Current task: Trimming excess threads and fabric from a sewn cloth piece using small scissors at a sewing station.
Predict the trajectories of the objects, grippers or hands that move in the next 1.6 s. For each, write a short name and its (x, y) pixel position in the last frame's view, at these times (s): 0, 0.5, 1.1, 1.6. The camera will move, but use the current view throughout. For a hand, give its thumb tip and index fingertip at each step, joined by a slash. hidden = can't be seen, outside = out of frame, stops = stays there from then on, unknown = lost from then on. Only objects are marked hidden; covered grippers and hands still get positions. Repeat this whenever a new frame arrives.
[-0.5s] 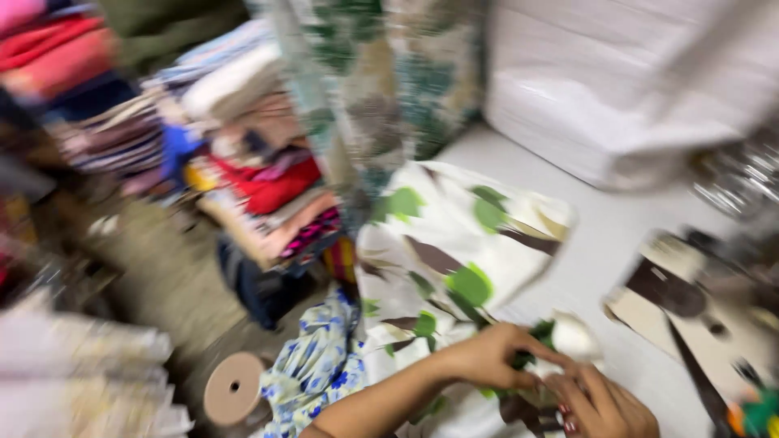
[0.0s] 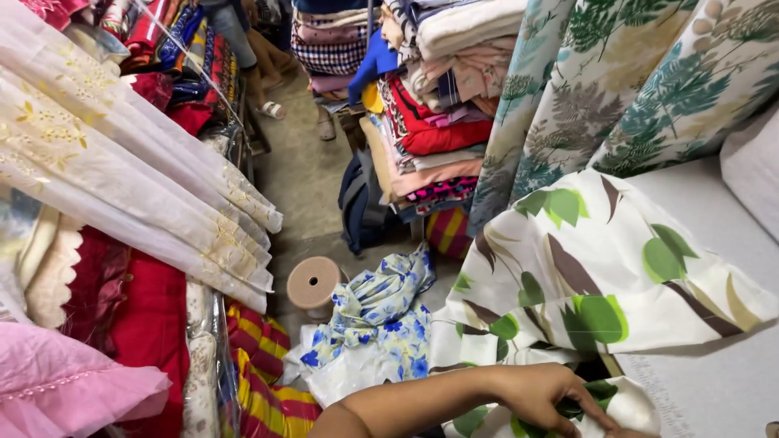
white leaf-print cloth: (584, 298) (562, 320) (568, 335) (688, 342)
left hand: (574, 436)/(613, 427) outside outside (773, 261)/outside

